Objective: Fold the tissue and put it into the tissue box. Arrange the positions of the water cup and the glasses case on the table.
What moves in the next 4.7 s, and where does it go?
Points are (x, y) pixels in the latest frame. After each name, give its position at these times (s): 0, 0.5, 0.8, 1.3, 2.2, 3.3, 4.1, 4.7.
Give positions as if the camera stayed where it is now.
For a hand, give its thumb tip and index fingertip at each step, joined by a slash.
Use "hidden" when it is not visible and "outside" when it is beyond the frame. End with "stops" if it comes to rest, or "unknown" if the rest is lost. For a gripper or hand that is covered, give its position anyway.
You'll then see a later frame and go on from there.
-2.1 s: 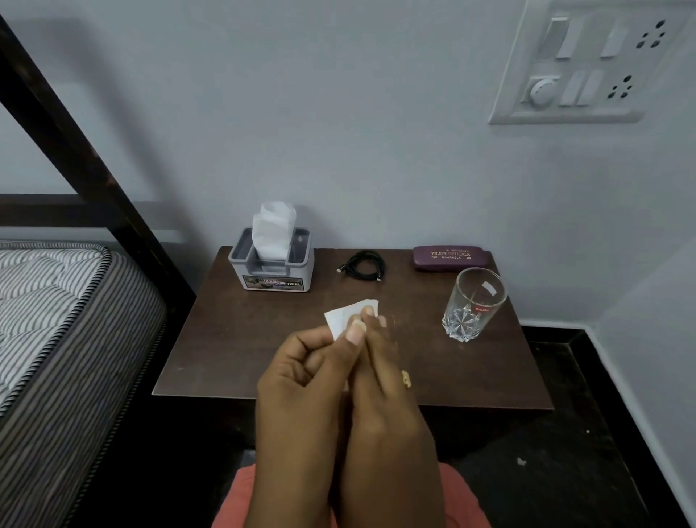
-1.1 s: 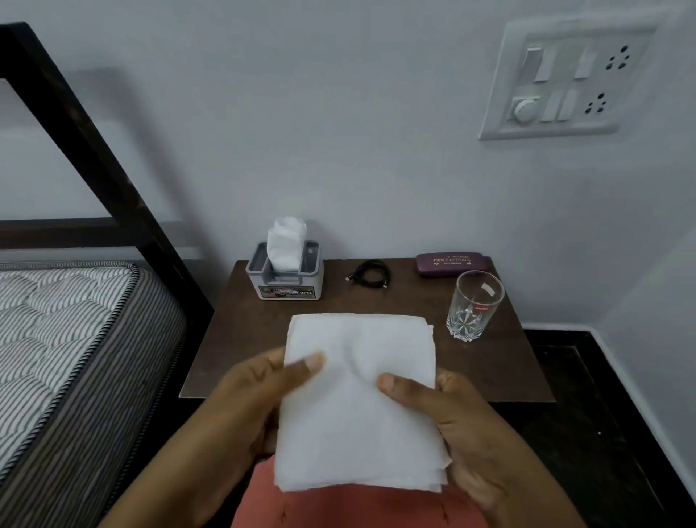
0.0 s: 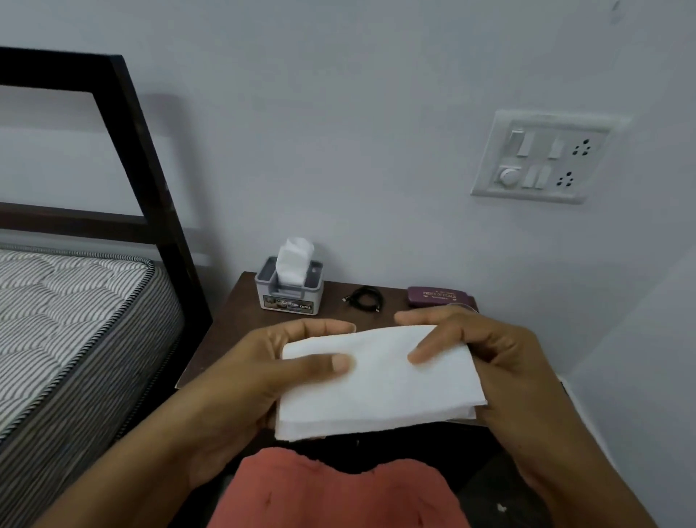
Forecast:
white paper tissue: (377, 381) (350, 391) (324, 358) (293, 251) (285, 272) stops
left hand: (354, 363)/(359, 335) (340, 398)/(329, 375) (301, 334)/(307, 331) (276, 242)/(276, 238) (283, 266)/(280, 261) (276, 256)/(268, 248) (258, 263)/(248, 255) (402, 341)/(395, 317)

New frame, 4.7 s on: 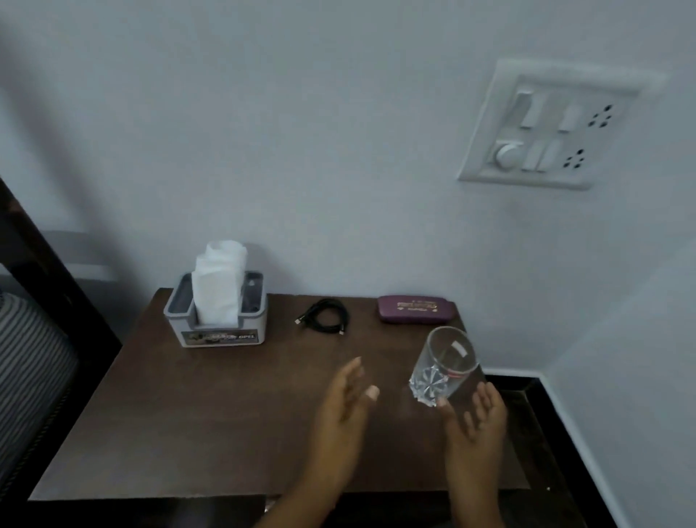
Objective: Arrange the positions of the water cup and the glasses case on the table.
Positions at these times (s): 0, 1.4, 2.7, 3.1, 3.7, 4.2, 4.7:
clear drinking glass: (443, 366) (333, 370) (182, 374) stops
purple glasses case: (415, 309) (415, 309) (415, 309) (415, 309) (415, 309) (416, 310) (412, 348)
left hand: (378, 391)/(366, 356) (348, 401)/(336, 360) (208, 425)/(182, 383) (311, 373)/(305, 336) (323, 346)/(314, 315) (386, 314)/(376, 292) (386, 360)/(367, 329)
right hand: (433, 404)/(480, 377) (339, 414)/(343, 360) (201, 414)/(234, 357) (333, 362)/(344, 325) (335, 355)/(343, 323) (428, 314)/(445, 298) (429, 358)/(437, 337)

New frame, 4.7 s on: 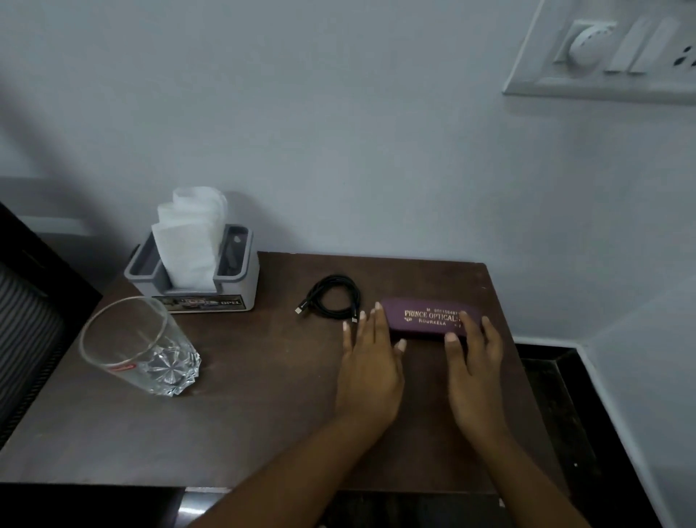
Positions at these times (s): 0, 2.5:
purple glasses case: (430, 319) (339, 372)

